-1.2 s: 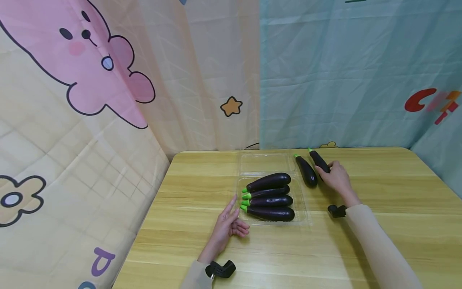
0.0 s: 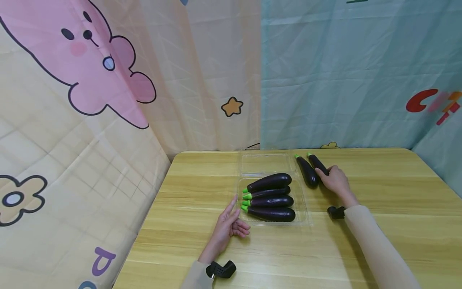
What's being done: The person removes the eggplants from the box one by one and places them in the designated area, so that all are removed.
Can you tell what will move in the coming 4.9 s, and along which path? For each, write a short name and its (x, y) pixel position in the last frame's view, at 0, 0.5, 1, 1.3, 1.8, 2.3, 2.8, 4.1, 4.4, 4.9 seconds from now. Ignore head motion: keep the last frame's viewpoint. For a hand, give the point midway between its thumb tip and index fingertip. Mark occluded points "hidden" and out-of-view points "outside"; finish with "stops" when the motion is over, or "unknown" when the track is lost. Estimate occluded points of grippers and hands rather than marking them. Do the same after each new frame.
right hand: (323, 170) (322, 170) (321, 162) (310, 156) (282, 162) (269, 178) stops

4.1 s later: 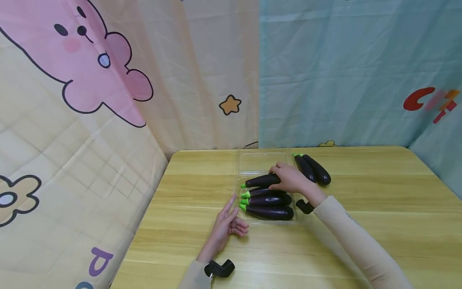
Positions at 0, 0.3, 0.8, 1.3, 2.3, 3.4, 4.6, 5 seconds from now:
dark purple eggplant: (265, 181) (265, 179) (263, 176) (264, 171) (274, 157) (304, 146) (328, 145) (329, 155)
right hand: (268, 182) (268, 182) (268, 179) (268, 177) (275, 162) (305, 150) (330, 149) (331, 158)

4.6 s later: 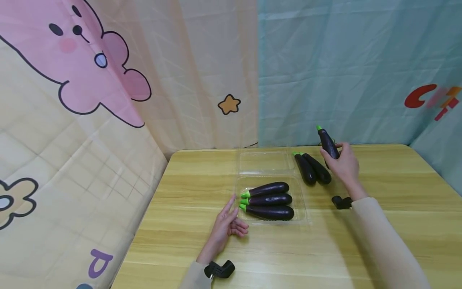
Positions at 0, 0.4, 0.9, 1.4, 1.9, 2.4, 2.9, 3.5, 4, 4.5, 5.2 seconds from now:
dark purple eggplant: (328, 144) (330, 154) (329, 159) (328, 163) (327, 165) stops
right hand: (330, 148) (332, 156) (333, 161) (332, 163) (332, 165) (330, 156) (290, 163) (267, 202) (265, 208) (269, 212) (269, 215)

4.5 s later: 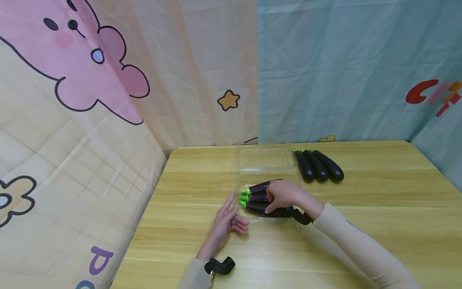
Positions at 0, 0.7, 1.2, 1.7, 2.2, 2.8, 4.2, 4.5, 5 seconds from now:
dark purple eggplant: (269, 210) (269, 211) (269, 209) (269, 208) (269, 211) (269, 210) (270, 197) (270, 191) (280, 179)
right hand: (268, 209) (269, 212) (267, 210) (268, 206) (267, 212) (267, 210) (266, 198) (267, 192) (277, 179)

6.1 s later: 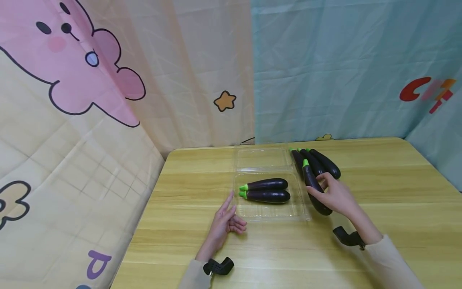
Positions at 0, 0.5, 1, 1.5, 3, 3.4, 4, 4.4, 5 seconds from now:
dark purple eggplant: (315, 190) (320, 205) (321, 208) (322, 208) (326, 228) stops
right hand: (312, 186) (316, 202) (317, 204) (316, 202) (290, 179) (272, 186) (270, 194) stops

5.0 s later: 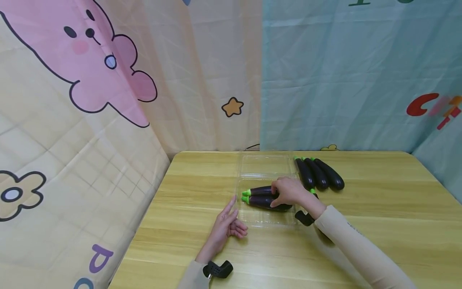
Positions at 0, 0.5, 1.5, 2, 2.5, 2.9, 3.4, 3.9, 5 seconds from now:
dark purple eggplant: (269, 203) (269, 204) (270, 206) (270, 205) (270, 204) (271, 203) (270, 197) (272, 191) (292, 178)
right hand: (272, 202) (272, 204) (273, 209) (272, 208) (272, 207) (272, 205) (271, 201) (273, 195) (294, 181)

